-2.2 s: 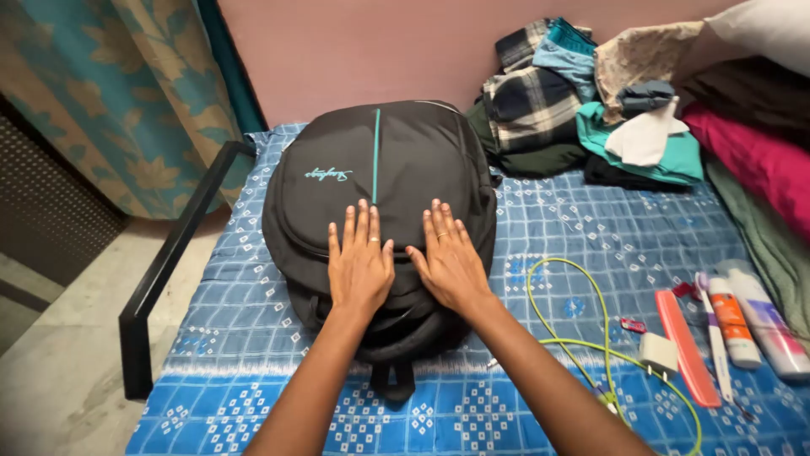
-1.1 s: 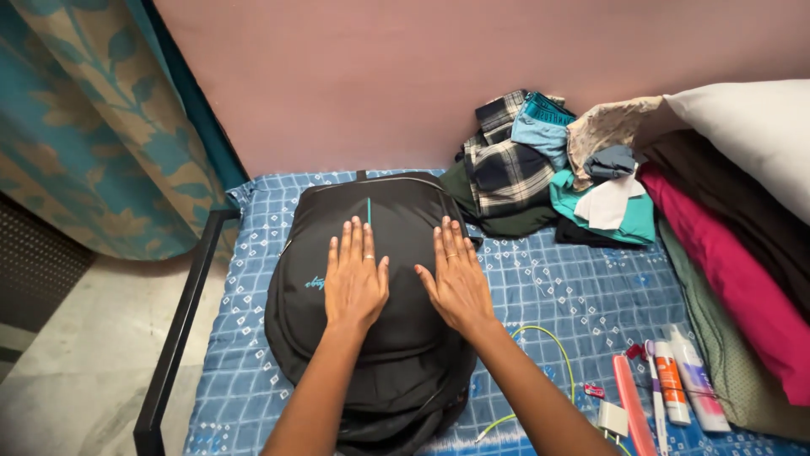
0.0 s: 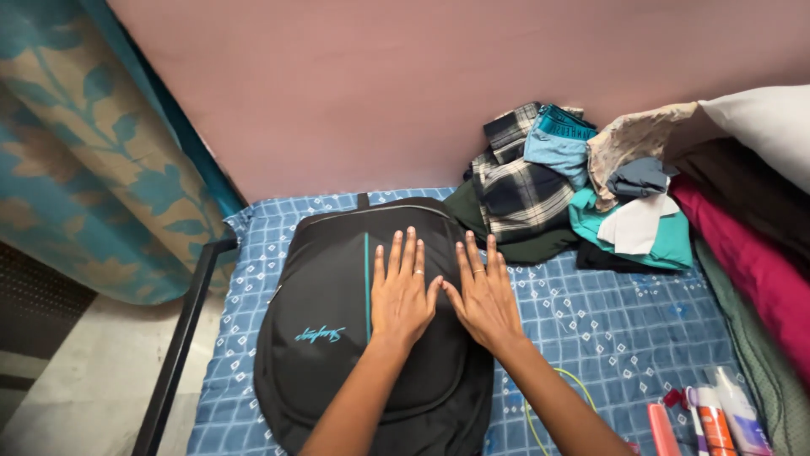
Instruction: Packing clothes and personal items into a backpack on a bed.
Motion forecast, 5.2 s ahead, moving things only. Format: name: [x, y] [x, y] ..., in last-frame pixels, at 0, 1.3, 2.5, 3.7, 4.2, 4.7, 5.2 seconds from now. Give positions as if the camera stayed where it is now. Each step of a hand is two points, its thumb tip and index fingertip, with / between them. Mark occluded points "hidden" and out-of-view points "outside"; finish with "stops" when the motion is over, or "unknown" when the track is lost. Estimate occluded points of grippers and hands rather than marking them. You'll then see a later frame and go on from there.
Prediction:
cream floral shorts: [633, 137] [650, 134] [623, 254] [555, 292] [581, 317] [586, 377] [533, 442]
left hand: [440, 276]/[417, 239] [565, 202]/[552, 189] [589, 260]/[556, 294] [539, 276]/[539, 252] [529, 332]/[543, 328] [567, 374]/[560, 358] [558, 210]/[544, 199]
right hand: [446, 283]/[463, 241] [584, 176]/[593, 151] [565, 281]/[588, 287] [601, 275]/[586, 265] [602, 313]/[596, 314] [578, 333]/[578, 341] [564, 211]/[584, 173]

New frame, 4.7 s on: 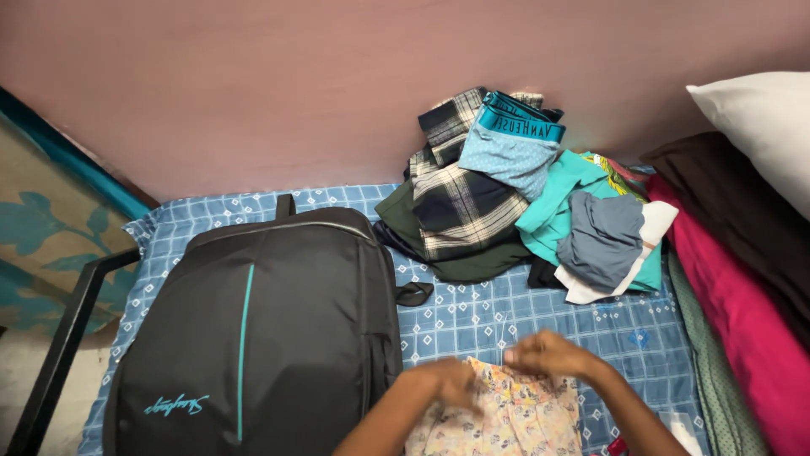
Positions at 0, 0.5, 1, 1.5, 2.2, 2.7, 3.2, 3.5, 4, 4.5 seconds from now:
cream floral shorts: [506, 415] [546, 421] stops
light blue underwear with teal waistband: [511, 147] [511, 147] [508, 149] [497, 192] [487, 401] [483, 427] [450, 404] stops
bundle of turquoise, grey and white clothes: [595, 225] [595, 225] [595, 225] [595, 225] [595, 225] [595, 225] [595, 225] [595, 225] [590, 234] [592, 244]
left hand: [481, 417]/[482, 391] [490, 217]/[477, 200] [476, 176]/[484, 188] [476, 202]/[473, 197] [460, 412]/[434, 375] [458, 451]/[427, 405] [525, 317]/[506, 282] [548, 263]/[519, 258] [561, 264]/[529, 274] [560, 261]/[547, 273]
right hand: [508, 358]/[512, 362] [499, 216]/[523, 170] [526, 198]/[509, 151] [533, 231]/[493, 207] [523, 442]/[491, 410] outside/[482, 449] [552, 313]/[550, 293] [576, 256]/[624, 236] [598, 248]/[667, 256] [615, 266]/[639, 270]

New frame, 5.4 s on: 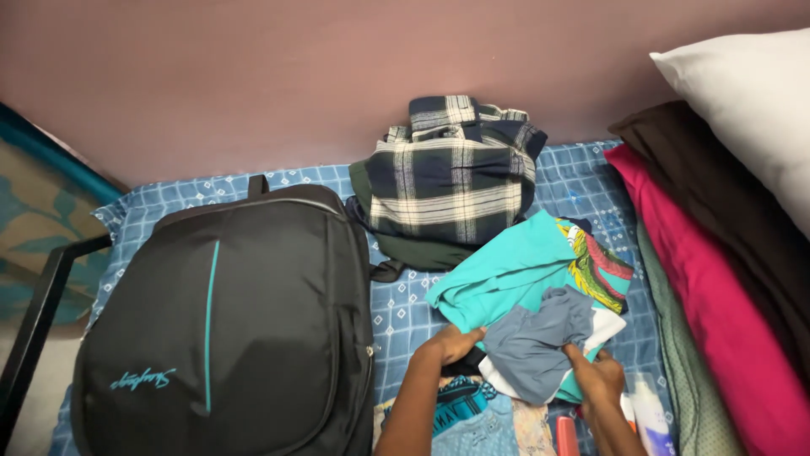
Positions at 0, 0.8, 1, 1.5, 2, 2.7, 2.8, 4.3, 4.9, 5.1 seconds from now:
bundle of turquoise, grey and white clothes: [538, 308] [502, 375] [495, 374] [493, 373] [476, 316] stops
plaid shirt and dark green clothes stack: [449, 187] [449, 187] [449, 187] [449, 187] [449, 187] [449, 187] [447, 178] [438, 191] [453, 237] [461, 267]
navy blue shorts: hidden [564, 275] [564, 275] [564, 275] [564, 275] [564, 275] [564, 272] [514, 229] [543, 274] [551, 302]
left hand: [486, 330]/[473, 323] [445, 347]/[438, 318] [427, 337]/[422, 319] [433, 327]/[415, 281] [418, 244]/[400, 247] [422, 211]/[402, 270] [421, 210]/[410, 261] [394, 199]/[357, 221] [402, 239]/[422, 260] [405, 260]/[424, 285]
right hand: [565, 348]/[580, 352] [521, 425]/[551, 425] [503, 422]/[520, 417] [498, 442]/[505, 442] [503, 273]/[503, 268] [503, 289]/[535, 244] [519, 287]/[542, 245] [504, 195]/[538, 179] [530, 239]/[524, 237] [535, 268]/[527, 268]

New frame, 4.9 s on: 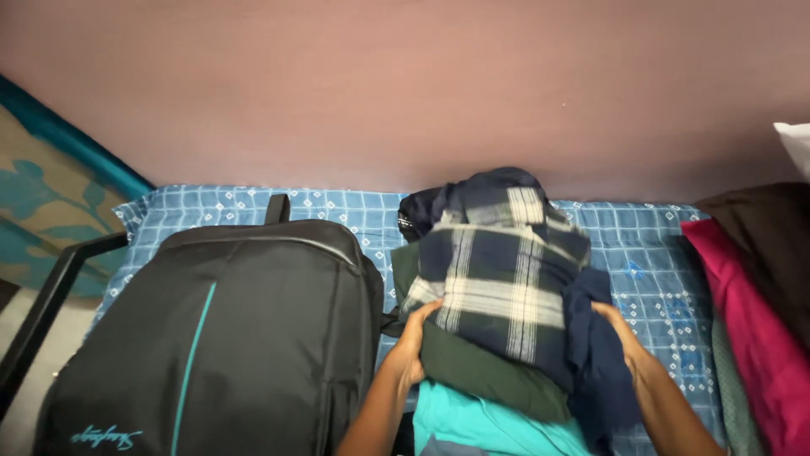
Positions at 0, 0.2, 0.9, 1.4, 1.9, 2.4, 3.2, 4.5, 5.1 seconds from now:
plaid shirt and dark green clothes stack: [496, 298] [500, 334] [520, 401] [530, 383] [530, 367] [524, 375] [462, 274] stops
navy blue shorts: [597, 355] [603, 393] outside outside [624, 438] hidden hidden outside outside
black garment: [420, 213] [420, 213] [420, 213] [420, 213] [420, 213] [420, 213] [490, 191] outside outside
left hand: [437, 301]/[456, 327] [436, 328]/[453, 360] [432, 415]/[448, 432] [432, 354]/[374, 333] [429, 347]/[419, 310] [442, 315]/[432, 291] [462, 257]/[452, 208] [410, 272]/[419, 261] [423, 286]/[467, 338]
right hand: [589, 311]/[580, 306] [590, 350]/[580, 346] [653, 450]/[641, 433] outside outside [595, 334]/[604, 324] [531, 201]/[581, 219] outside outside

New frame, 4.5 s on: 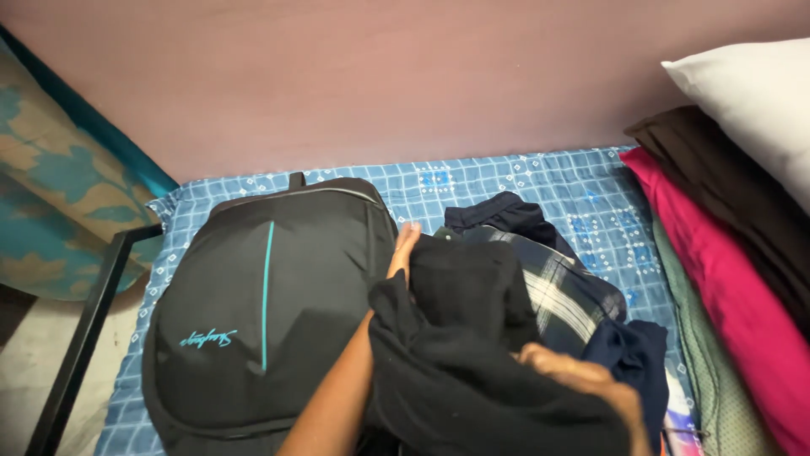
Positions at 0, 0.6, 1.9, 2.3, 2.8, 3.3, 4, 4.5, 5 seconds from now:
navy blue shorts: [629, 367] [629, 367] [629, 367] [629, 367] [629, 367] [629, 367] [629, 367] outside outside
black garment: [468, 348] [591, 281] [530, 286] [533, 301] stops
left hand: [411, 228]/[416, 224] [432, 209]/[468, 255] [484, 319]/[474, 290] [489, 317]/[471, 289] [481, 323]/[468, 292] [468, 377]/[450, 332] [485, 449]/[478, 398] outside/[490, 421] outside/[510, 455]
right hand: [573, 422]/[561, 375] outside [465, 347]/[475, 303] [467, 347]/[473, 302] [467, 347]/[476, 311] [480, 372]/[476, 341] [541, 435]/[633, 413] [600, 438]/[634, 424] [522, 450]/[544, 424]

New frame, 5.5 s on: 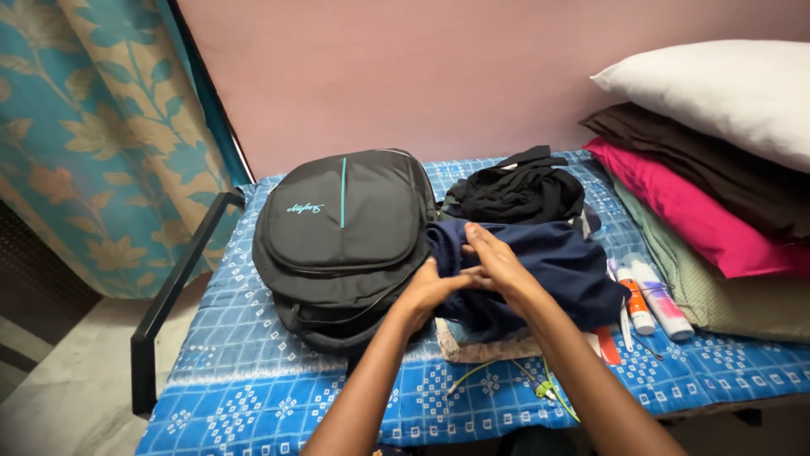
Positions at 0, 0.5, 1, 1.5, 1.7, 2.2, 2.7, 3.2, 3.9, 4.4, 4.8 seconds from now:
navy blue shorts: [538, 276] [528, 291] [493, 266] [487, 263] [477, 275] [489, 289] [497, 302] [473, 266] [416, 196] [407, 202] [409, 187]
left hand: [471, 279]/[460, 253] [381, 234]/[410, 251] [403, 274]/[382, 245] [400, 301]/[410, 224] [413, 250]/[383, 242] [395, 279]/[400, 247] [386, 245]/[395, 262] [401, 183]/[407, 189] [370, 66]/[321, 65] [305, 99]/[317, 87] [256, 163]/[258, 167]
right hand: [473, 229]/[472, 227] [445, 309]/[438, 255] [517, 178]/[524, 187] [501, 140]/[500, 141] [434, 197]/[427, 183] [417, 218]/[428, 206] [413, 294]/[394, 270] [457, 256]/[414, 236] [459, 272]/[456, 246] [491, 258]/[499, 249] [510, 159]/[522, 153]

